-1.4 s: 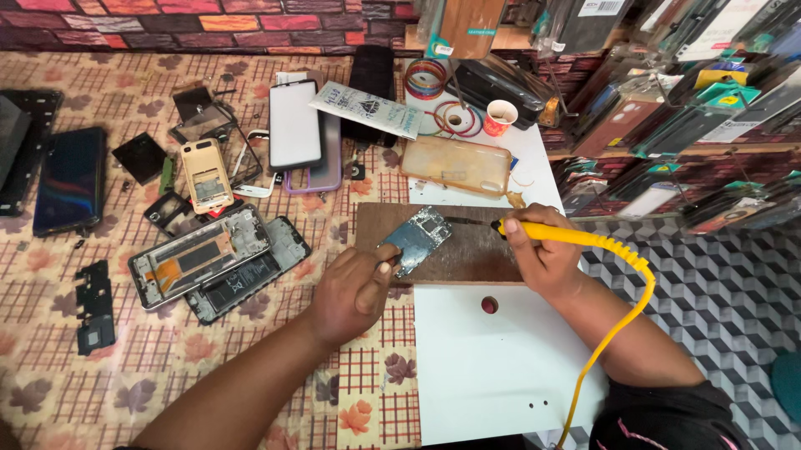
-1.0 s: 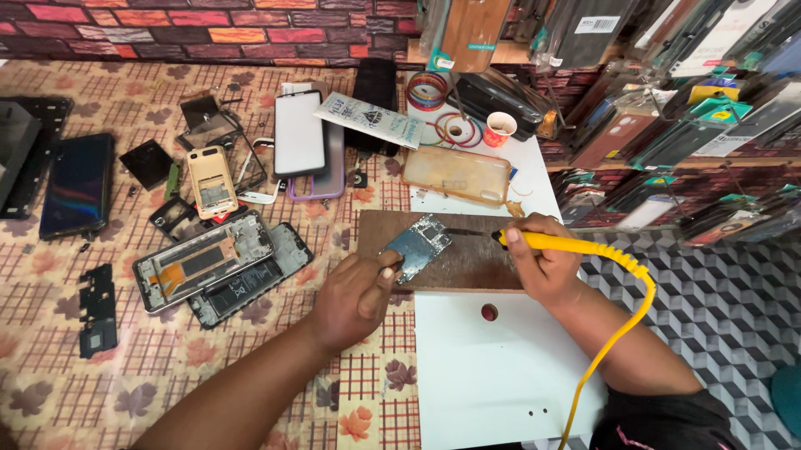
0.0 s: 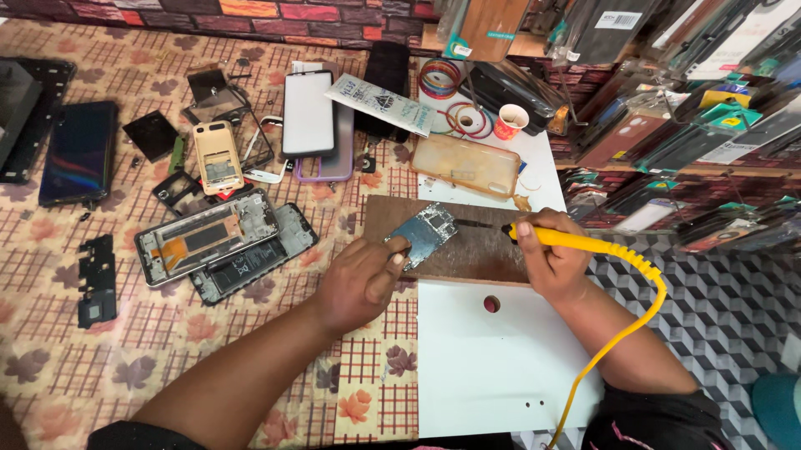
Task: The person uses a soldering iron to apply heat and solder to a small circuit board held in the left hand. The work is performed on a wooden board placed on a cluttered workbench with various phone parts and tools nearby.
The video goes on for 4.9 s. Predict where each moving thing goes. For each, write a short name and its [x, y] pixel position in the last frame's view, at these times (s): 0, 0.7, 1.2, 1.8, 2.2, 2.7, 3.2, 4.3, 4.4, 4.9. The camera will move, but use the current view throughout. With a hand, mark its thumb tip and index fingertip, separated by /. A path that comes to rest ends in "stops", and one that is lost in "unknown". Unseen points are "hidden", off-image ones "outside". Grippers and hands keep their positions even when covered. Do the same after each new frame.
yellow soldering iron: [558, 238] [555, 239] [554, 239] [550, 239] [548, 240] [551, 245] [548, 250] [551, 252] [549, 256] [553, 246]
right hand: [523, 225]/[527, 225] [520, 227]/[524, 226] [517, 228]/[520, 225] [512, 229]/[515, 223] [511, 232]/[513, 224] [513, 234]/[515, 229] [510, 239]/[515, 233] [512, 240]/[515, 236] [510, 244]/[516, 239] [519, 237]/[521, 236]

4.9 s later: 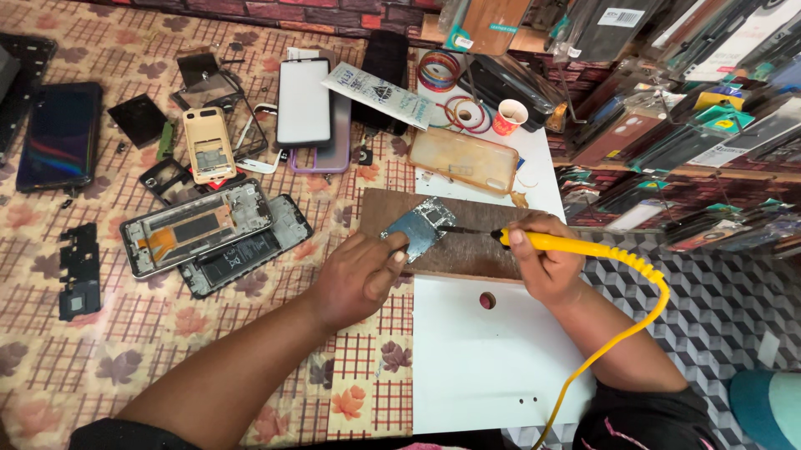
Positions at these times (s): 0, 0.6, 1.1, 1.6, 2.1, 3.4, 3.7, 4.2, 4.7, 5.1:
yellow soldering iron: [551, 243] [554, 248] [550, 253] [551, 254] [558, 245] [554, 251] [552, 251] [549, 254] [548, 254] [543, 258]

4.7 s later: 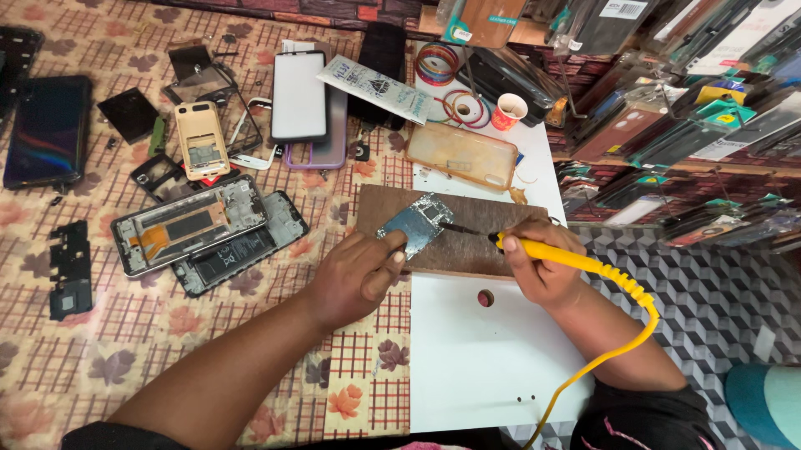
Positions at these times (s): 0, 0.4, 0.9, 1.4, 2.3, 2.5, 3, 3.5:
yellow soldering iron: [547, 251] [542, 255] [546, 261] [536, 270] [545, 255] stops
left hand: [402, 258]/[383, 269] [397, 255]/[387, 261] [386, 253]/[387, 247] [389, 248]/[388, 240] [398, 252]/[391, 241] [400, 257]/[394, 253] stops
right hand: [509, 237]/[515, 236] [503, 239]/[510, 238] [511, 245]/[515, 238] [501, 255]/[507, 249] [511, 241]/[511, 238] stops

